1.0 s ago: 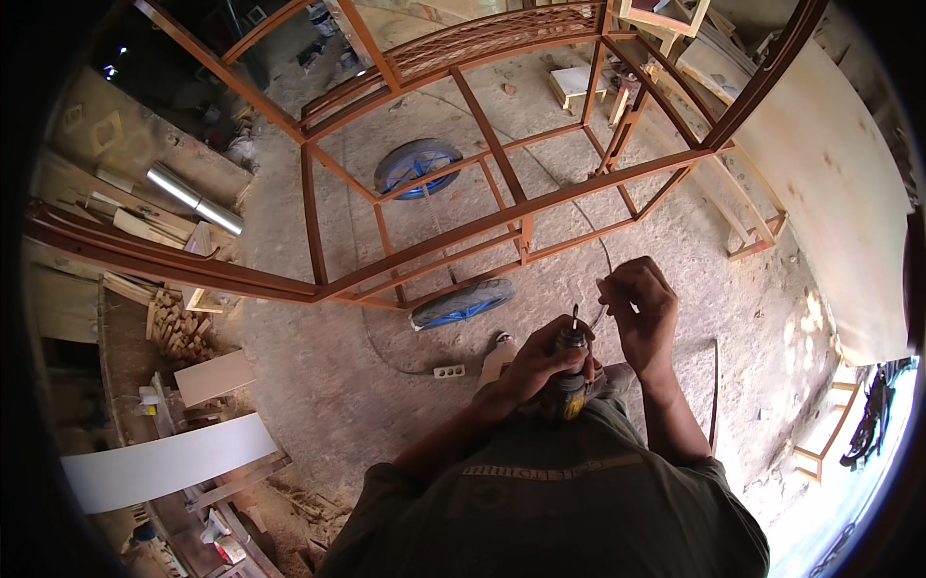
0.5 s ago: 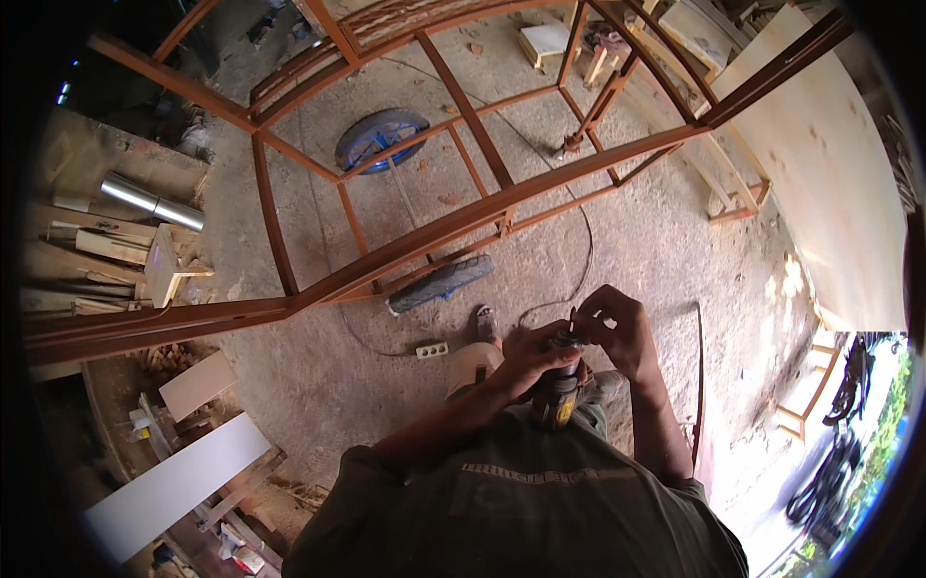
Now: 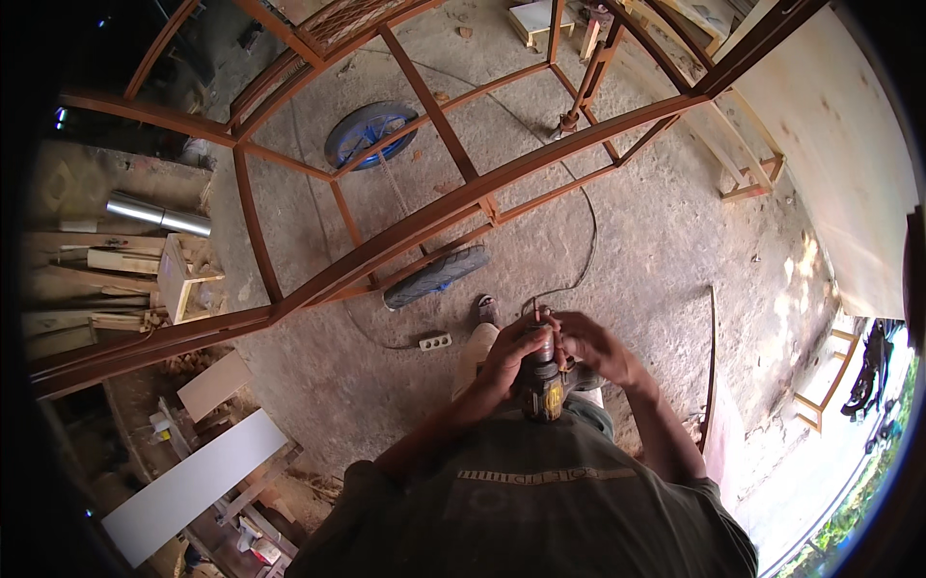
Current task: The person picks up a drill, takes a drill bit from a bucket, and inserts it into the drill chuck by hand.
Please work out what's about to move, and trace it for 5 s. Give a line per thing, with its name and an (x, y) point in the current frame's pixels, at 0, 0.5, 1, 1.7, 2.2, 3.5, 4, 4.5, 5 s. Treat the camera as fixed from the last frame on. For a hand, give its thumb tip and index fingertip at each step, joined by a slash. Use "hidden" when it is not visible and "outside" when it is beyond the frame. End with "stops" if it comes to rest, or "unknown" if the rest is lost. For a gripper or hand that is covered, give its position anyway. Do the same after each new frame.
yellow and black cordless drill: (543, 376) (562, 337) (619, 243) (564, 263) (547, 263) (522, 266) stops
left hand: (541, 332)/(555, 328) (530, 289)/(540, 288) (533, 245)/(530, 221) (505, 221)/(515, 221) (499, 218)/(510, 224) (489, 220)/(500, 223) stops
right hand: (570, 353)/(554, 329) (568, 365)/(574, 313) (597, 256)/(603, 230) (549, 272)/(554, 256) (535, 277)/(541, 256) (523, 272)/(531, 245) stops

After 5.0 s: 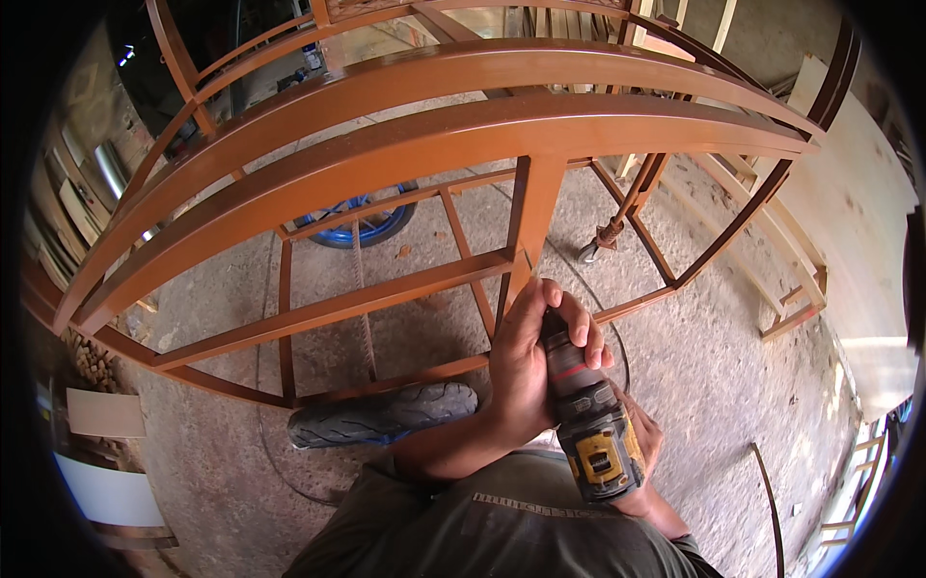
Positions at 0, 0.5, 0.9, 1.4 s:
yellow and black cordless drill: (593, 425) (593, 422) (669, 453) (635, 477)
left hand: (528, 283)/(557, 306) (528, 283)/(556, 307) (599, 377)/(626, 358) (569, 390)/(577, 384)
right hand: (575, 434)/(602, 382) (573, 437)/(598, 388) (645, 440)/(672, 430) (626, 490)/(643, 483)

